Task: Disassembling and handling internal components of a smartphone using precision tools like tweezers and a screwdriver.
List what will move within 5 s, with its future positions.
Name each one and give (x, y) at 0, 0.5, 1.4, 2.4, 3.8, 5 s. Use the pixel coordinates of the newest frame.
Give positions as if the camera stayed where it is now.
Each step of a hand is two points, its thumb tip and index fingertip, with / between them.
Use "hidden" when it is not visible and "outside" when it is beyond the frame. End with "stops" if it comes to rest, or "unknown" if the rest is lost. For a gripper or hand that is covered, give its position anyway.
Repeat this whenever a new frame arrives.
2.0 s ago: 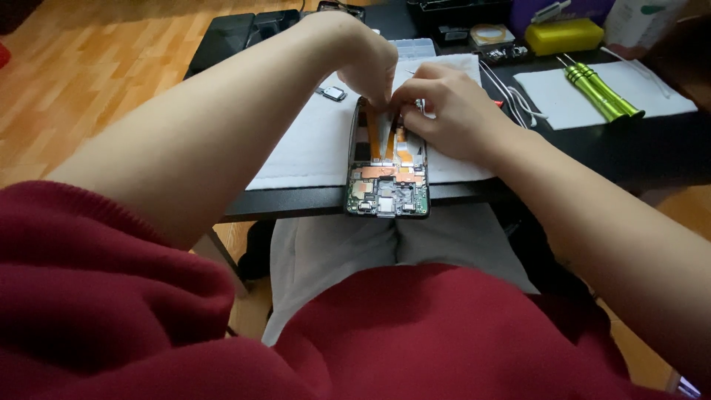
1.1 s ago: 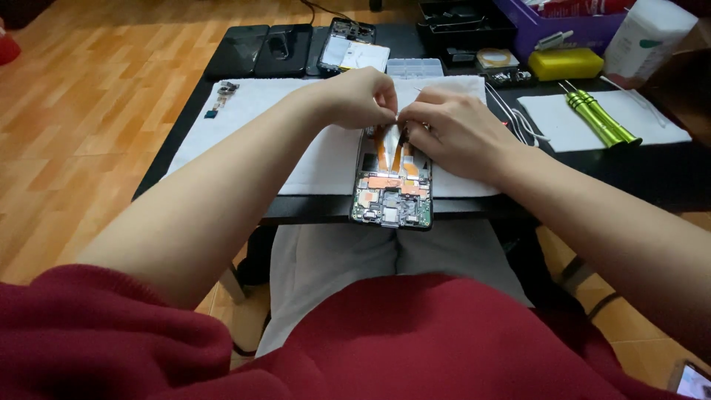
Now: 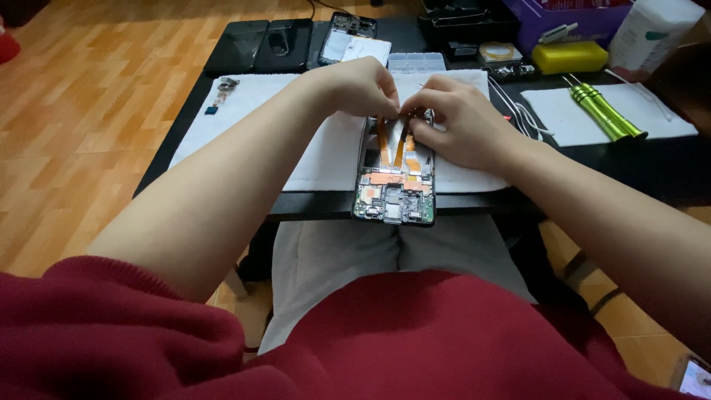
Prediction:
red precision screwdriver: (507, 118) (507, 118) (507, 118) (449, 53) (421, 59) (434, 93)
left hand: (398, 112)/(394, 117) (392, 114)/(391, 122) (395, 102)/(398, 105) (389, 106)/(392, 89) (381, 105)/(393, 110) (391, 113)/(396, 114)
right hand: (409, 124)/(399, 114) (413, 120)/(406, 112) (452, 82)/(446, 77) (456, 17)/(450, 36) (419, 77)/(415, 80) (431, 106)/(423, 76)

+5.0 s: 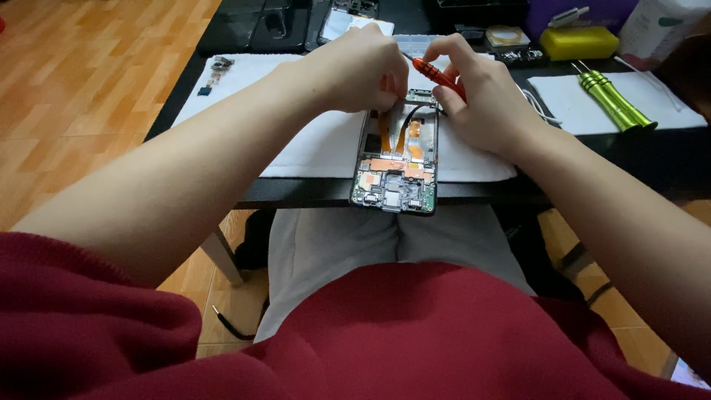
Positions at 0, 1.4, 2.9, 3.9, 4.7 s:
red precision screwdriver: (440, 78) (443, 90) (455, 30) stops
left hand: (394, 100)/(399, 100) (388, 94)/(397, 98) (408, 95)/(409, 99) (402, 99)/(387, 83) (399, 100)/(399, 76)
right hand: (436, 92)/(428, 60) (428, 112)/(421, 78) (422, 23)/(420, 23) (439, 33)/(437, 49) (430, 42)/(428, 54)

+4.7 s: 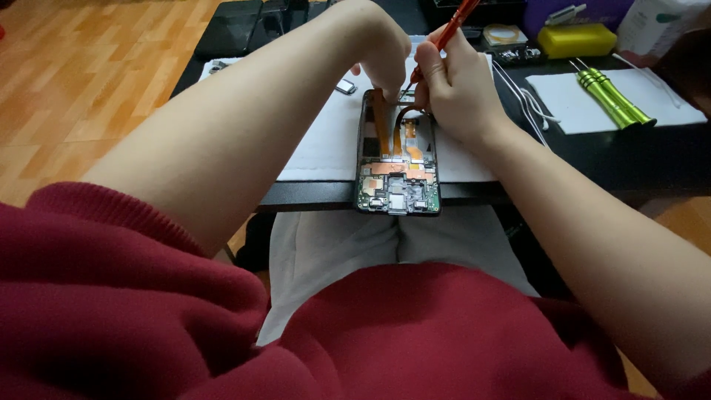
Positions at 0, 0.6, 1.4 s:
left hand: (392, 101)/(393, 77) (393, 103)/(385, 98) (389, 95)/(389, 100)

